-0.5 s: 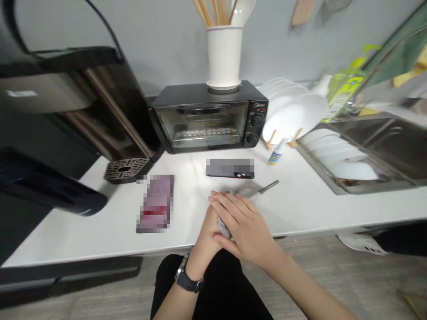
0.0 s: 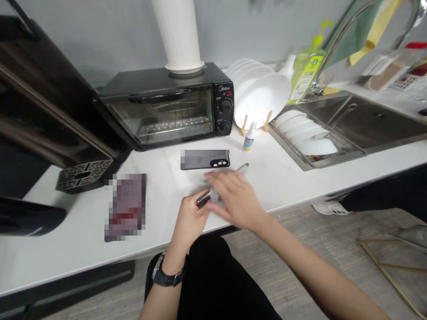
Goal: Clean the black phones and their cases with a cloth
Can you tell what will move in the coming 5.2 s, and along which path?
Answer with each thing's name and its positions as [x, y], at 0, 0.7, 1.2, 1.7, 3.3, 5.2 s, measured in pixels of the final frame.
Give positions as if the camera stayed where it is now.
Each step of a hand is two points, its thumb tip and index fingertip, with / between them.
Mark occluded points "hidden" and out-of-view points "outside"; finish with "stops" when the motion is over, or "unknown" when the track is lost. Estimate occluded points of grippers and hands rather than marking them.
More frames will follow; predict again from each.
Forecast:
gray cleaning cloth: [216, 191] [205, 189] [206, 198] [215, 195] [203, 199] [238, 153]
right hand: [202, 205]/[202, 180] [187, 229]/[190, 189] [191, 226]/[195, 184] [203, 206]/[204, 179] [192, 207]/[190, 191] [199, 173]/[202, 174]

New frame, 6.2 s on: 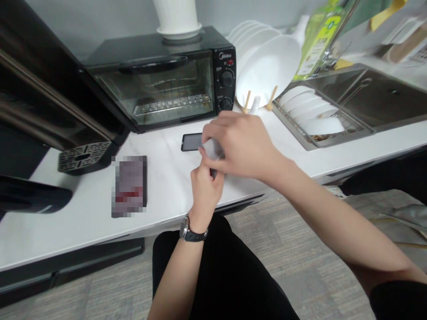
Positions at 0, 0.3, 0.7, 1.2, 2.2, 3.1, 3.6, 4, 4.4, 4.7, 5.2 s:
black smartphone with dark screen: [213, 167] [216, 163] [228, 172] [212, 175] [207, 178] [217, 175] [209, 181] [225, 170] [223, 172] stops
gray cleaning cloth: [213, 148] [218, 138] [235, 161] [234, 165] [228, 170] [211, 176] [224, 172] [209, 176] [206, 176] [213, 172] [205, 175]
left hand: [217, 163]/[217, 167] [222, 168]/[218, 175] [211, 182]/[218, 166] [210, 191]/[208, 166] [206, 192]/[186, 152] [204, 190]/[188, 153] [204, 191]/[188, 154] [201, 190]/[187, 154] [201, 189]/[187, 154] stops
right hand: [197, 151]/[206, 146] [205, 141]/[208, 134] [244, 164]/[227, 160] [243, 182]/[234, 161] [214, 205]/[214, 170] [207, 215]/[204, 177] [208, 205]/[212, 171] [192, 214]/[195, 180] [189, 222]/[194, 182] [190, 211]/[202, 171] [190, 226]/[194, 182]

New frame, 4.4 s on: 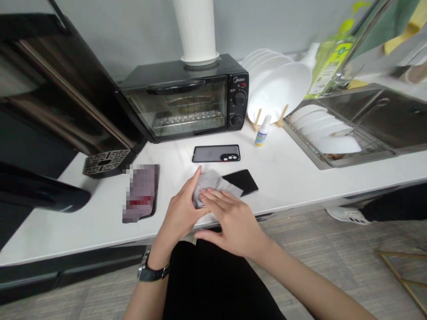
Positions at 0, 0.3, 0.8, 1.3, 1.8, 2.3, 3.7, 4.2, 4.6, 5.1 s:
black smartphone with dark screen: [233, 187] [228, 187] [230, 186] [228, 186] [188, 206] [212, 179] [208, 170] [234, 181] [236, 180] [235, 177]
gray cleaning cloth: [215, 188] [223, 185] [215, 188] [252, 171] [269, 180] [269, 180] [269, 180] [274, 170] [217, 190] [220, 187]
translucent black-edged phone case: [216, 154] [216, 154] [216, 154] [216, 154] [213, 162] [237, 166] [210, 175] [238, 185] hidden hidden
left hand: [210, 202]/[200, 166] [211, 202]/[202, 167] [210, 203]/[202, 167] [221, 209]/[218, 175] [178, 222]/[181, 192] [201, 192]/[206, 171] [189, 175]/[188, 176] [225, 199]/[219, 176] [214, 200]/[211, 166] [217, 199]/[205, 163]
right hand: [195, 236]/[204, 194] [198, 224]/[212, 184] [197, 240]/[203, 194] [249, 171]/[247, 153] [227, 170]/[220, 152] [232, 184]/[219, 146] [231, 165]/[226, 153] [275, 168]/[267, 164] [213, 213]/[204, 192] [207, 216]/[209, 183]

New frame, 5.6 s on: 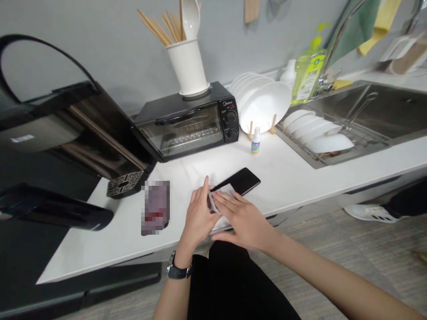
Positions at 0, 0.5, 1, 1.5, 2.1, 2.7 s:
black smartphone with dark screen: [236, 186] [236, 186] [236, 185] [232, 188] [227, 192] [233, 186]
gray cleaning cloth: [223, 203] [225, 199] [231, 200] [236, 197] [236, 185] [219, 198]
right hand: [214, 234]/[215, 196] [217, 237]/[217, 194] [224, 230]/[224, 191] [230, 221]/[229, 189] [225, 203]/[231, 177] [209, 224]/[213, 191]

